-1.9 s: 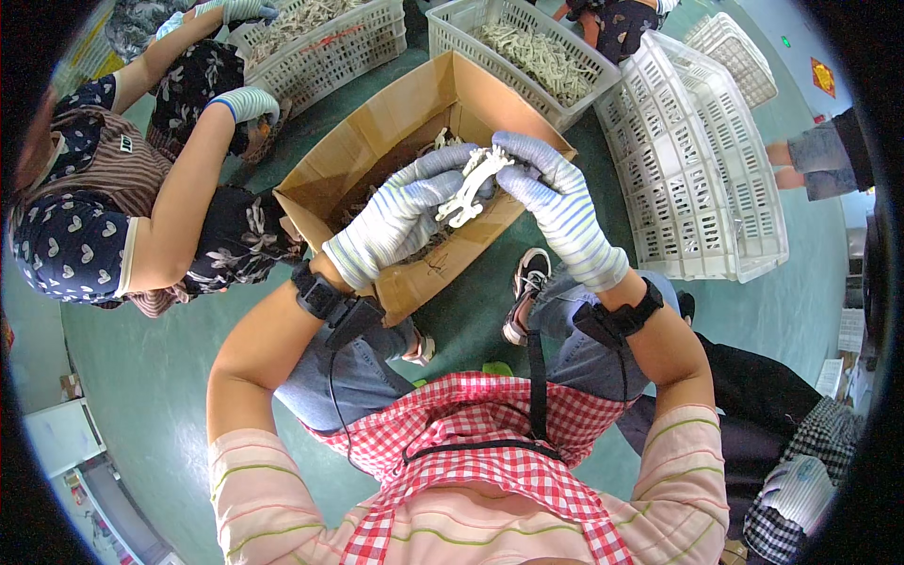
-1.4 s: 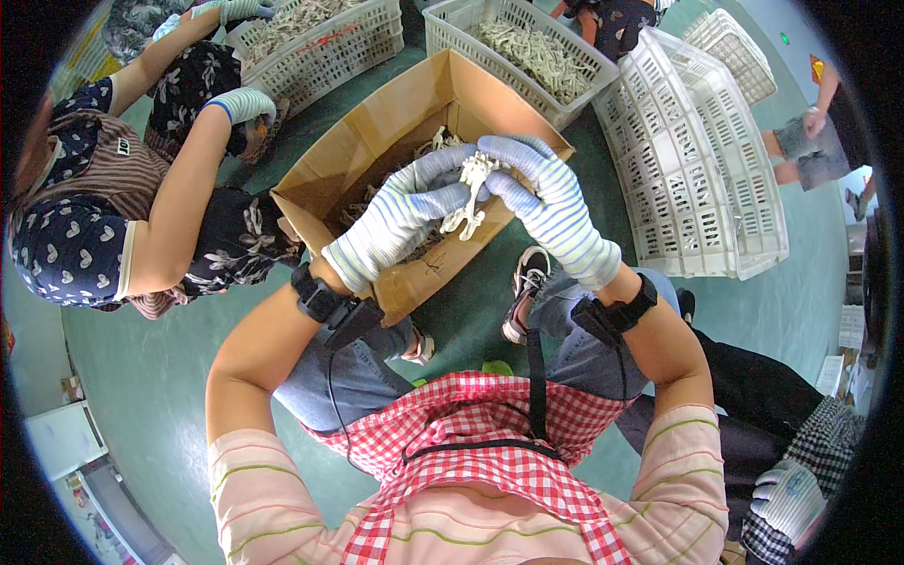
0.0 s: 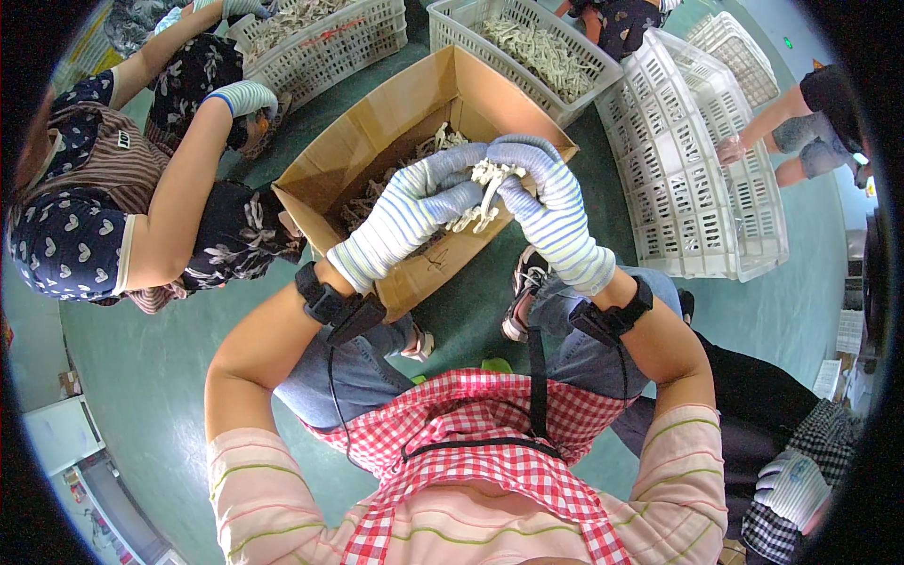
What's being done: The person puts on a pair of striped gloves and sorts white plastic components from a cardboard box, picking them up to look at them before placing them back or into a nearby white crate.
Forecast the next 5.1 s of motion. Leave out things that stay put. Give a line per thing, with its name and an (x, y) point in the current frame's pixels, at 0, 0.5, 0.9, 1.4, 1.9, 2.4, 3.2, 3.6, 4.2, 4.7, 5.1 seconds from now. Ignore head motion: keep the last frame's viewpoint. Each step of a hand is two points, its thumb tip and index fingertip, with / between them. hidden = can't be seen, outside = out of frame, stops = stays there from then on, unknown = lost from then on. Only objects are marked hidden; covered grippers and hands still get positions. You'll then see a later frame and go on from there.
bunch of white plastic components: (483, 195) (473, 199) (476, 201) (466, 216) (461, 211) (459, 225) (457, 199) (453, 184) (451, 213) (440, 195) (437, 186)
curved white plastic component: hidden hidden hidden hidden hidden hidden hidden hidden hidden (482, 187) (496, 141)
left hand: (480, 190)/(492, 152) (468, 180)/(479, 151) (475, 200)/(480, 152) (485, 216)/(481, 156) (475, 209)/(474, 155) (468, 223)/(476, 167) (453, 214)/(457, 151) (462, 188)/(459, 141) (472, 202)/(486, 179) (462, 180)/(478, 170) (448, 165)/(471, 166)
right hand: (505, 180)/(493, 153) (499, 185)/(488, 160) (497, 187)/(481, 159) (480, 200)/(477, 176) (478, 205)/(471, 170) (476, 225)/(449, 197) (470, 213)/(468, 182) (494, 191)/(482, 172) (489, 201)/(474, 184) (520, 158)/(501, 155) (543, 138)/(528, 125)

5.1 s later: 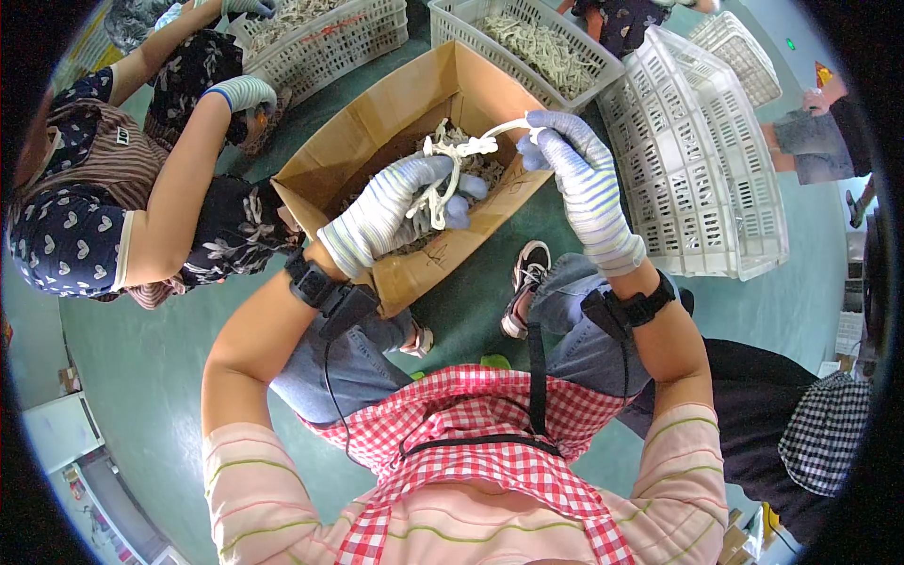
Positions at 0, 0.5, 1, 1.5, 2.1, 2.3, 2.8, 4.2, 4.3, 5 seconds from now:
bunch of white plastic components: (438, 179) (438, 180) (439, 179) (439, 170) (447, 161) (453, 161) (476, 183) (430, 161) stops
curved white plastic component: (497, 134) (497, 130) (497, 134) (495, 138) (472, 155) (467, 166) hidden (464, 192) stops
left hand: (449, 158)/(472, 159) (448, 156)/(471, 154) (449, 151)/(474, 142) (451, 156)/(455, 125) (455, 164)/(442, 118) (456, 169)/(441, 119) (457, 200)/(471, 136) (440, 174)/(450, 166) (441, 172)/(447, 163) (432, 162)/(429, 149)
right hand: (544, 132)/(530, 119) (540, 138)/(529, 126) (539, 143)/(529, 137) (534, 148)/(525, 140) (503, 179)/(491, 167) (492, 193)/(479, 177) (476, 195)/(467, 173) (485, 182)/(477, 182) stops

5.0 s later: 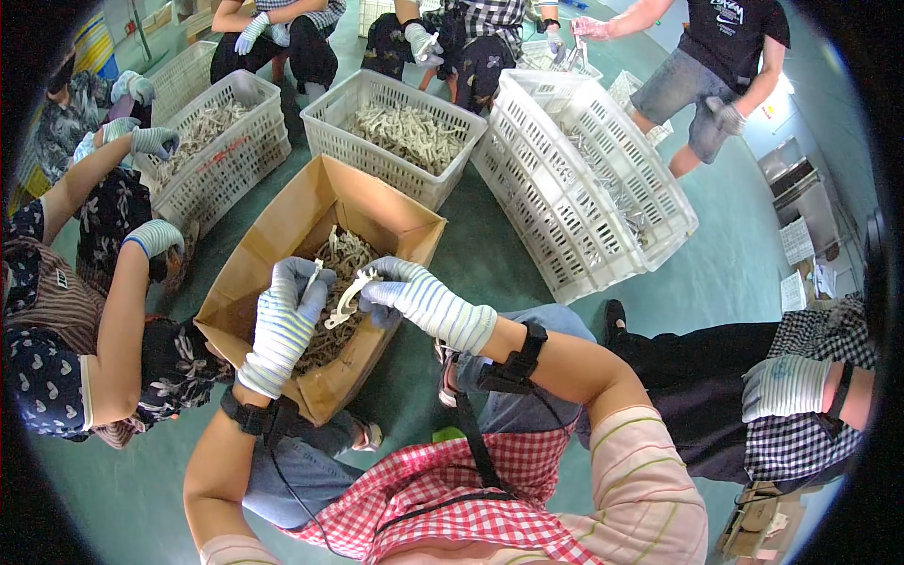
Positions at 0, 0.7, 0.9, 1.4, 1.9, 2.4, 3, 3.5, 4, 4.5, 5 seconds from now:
bunch of white plastic components: (311, 280) (331, 274) (356, 288) (354, 302) (342, 291) (344, 293) (352, 307) (349, 310) (337, 297) (336, 313) (355, 330)
left hand: (316, 280)/(311, 269) (326, 281)/(328, 264) (349, 296)/(354, 272) (354, 306)/(351, 264) (335, 300)/(338, 274) (324, 302)/(333, 276) (334, 312)/(348, 264) (337, 312)/(350, 267) (340, 300)/(343, 272) (355, 318)/(356, 282) (371, 346)/(372, 323)
right hand: (365, 285)/(361, 283) (371, 279)/(363, 270) (374, 279)/(360, 268) (368, 280)/(350, 282) (371, 279)/(356, 274) (368, 283)/(352, 276) (370, 285)/(370, 283) (364, 303)/(359, 293) (362, 305)/(352, 289) (362, 325)/(352, 307) (358, 358)/(338, 288)

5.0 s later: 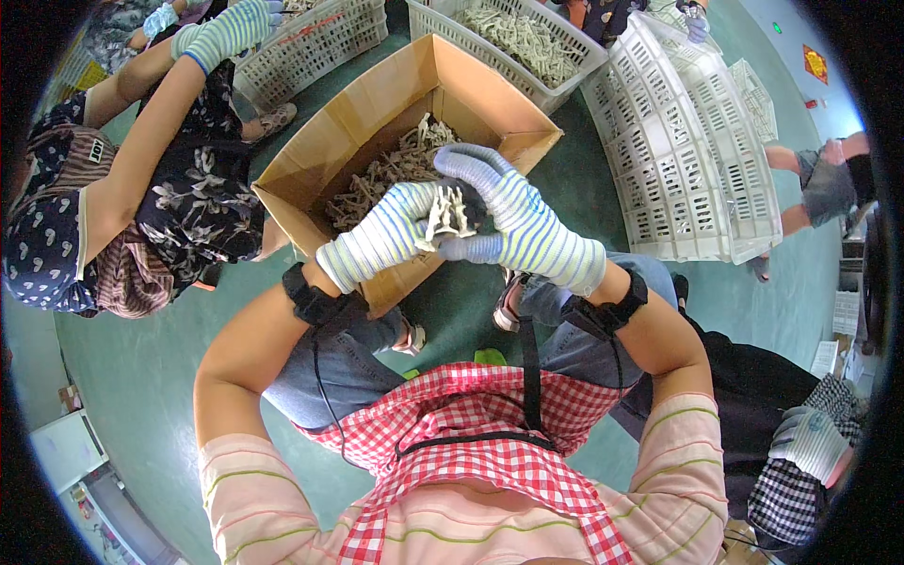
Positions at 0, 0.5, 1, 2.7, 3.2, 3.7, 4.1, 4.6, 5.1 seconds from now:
left hand: (459, 238)/(464, 214) (464, 233)/(474, 220) (466, 240)/(471, 225) (440, 232)/(451, 217) (433, 232)/(446, 216) (421, 236)/(432, 217) (430, 234)/(440, 218) (434, 238)/(445, 213) (440, 223)/(445, 212)
right hand: (443, 248)/(440, 163) (431, 267)/(432, 170) (435, 251)/(435, 174) (431, 240)/(425, 181) (432, 239)/(427, 183) (433, 242)/(426, 184) (435, 243)/(428, 182) (433, 256)/(427, 179) (437, 241)/(425, 175)

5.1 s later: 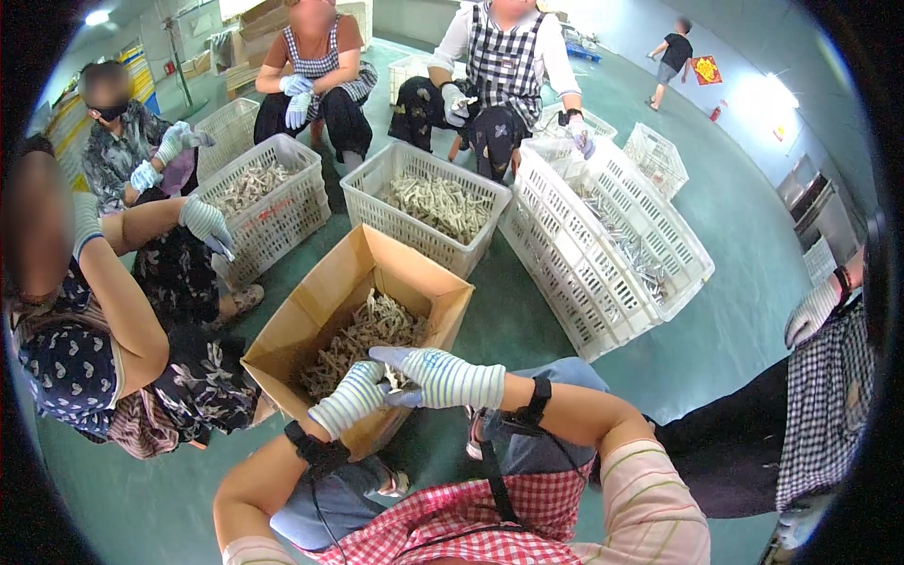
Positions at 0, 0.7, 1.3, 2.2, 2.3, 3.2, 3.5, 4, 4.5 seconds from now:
bunch of white plastic components: (395, 377) (387, 377) (395, 390) (400, 417) (399, 414) (401, 404) (389, 400) (364, 404) (365, 405)
large white crate of metal tubes: (605, 240) (605, 240) (605, 240) (603, 252) (601, 253) (609, 266) (613, 284) (586, 275) (586, 275)
left hand: (396, 383)/(399, 373) (405, 391)/(413, 359) (418, 389)/(424, 377) (409, 419)/(420, 417) (410, 418)/(419, 416) (413, 410)/(420, 414) (408, 404)/(412, 407) (386, 412)/(385, 423) (397, 409)/(389, 421)
right hand: (392, 398)/(373, 349) (381, 388)/(366, 356) (385, 392)/(368, 367) (633, 291)/(653, 275) (641, 307)/(657, 297) (593, 328)/(604, 328) (541, 324)/(556, 319) (566, 279)/(563, 271) (595, 312)/(590, 305)

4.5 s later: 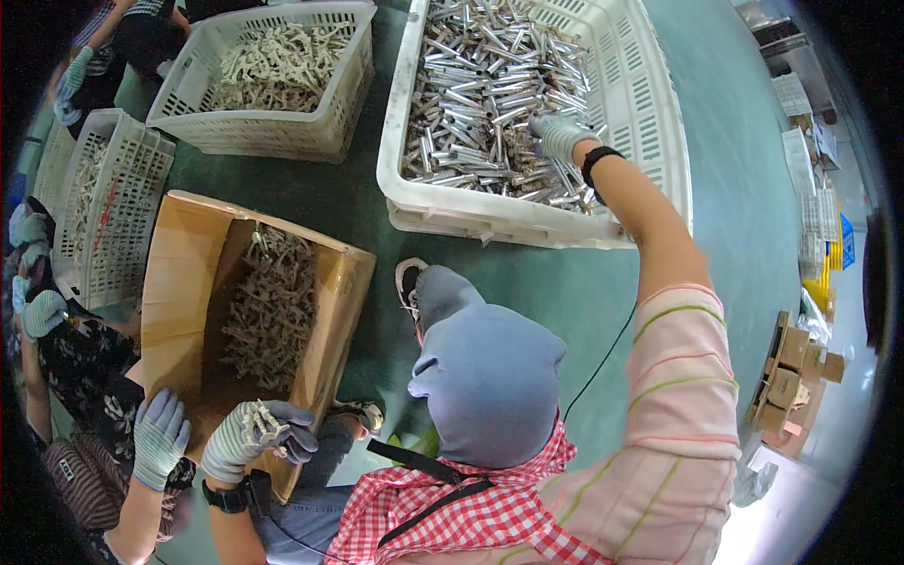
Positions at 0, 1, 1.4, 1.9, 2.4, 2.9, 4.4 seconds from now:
bunch of white plastic components: (264, 427) (221, 429) (261, 492) (268, 479) (240, 439) (240, 452) (262, 471)
silver metal tube: (537, 130) (227, 429) (226, 426) (228, 413) (205, 405) (213, 381) (236, 426)
left hand: (295, 422)/(303, 415) (224, 451)/(240, 393) (261, 467)/(209, 449) (263, 454)/(205, 428) (245, 451)/(262, 410) (226, 467)/(260, 395) (239, 462)/(193, 410)
right hand: (549, 135)/(539, 125) (233, 428)/(192, 414) (242, 408)/(201, 402) (248, 407)/(213, 395) (241, 434)/(209, 408) (226, 414)/(225, 391) (264, 444)/(250, 422)

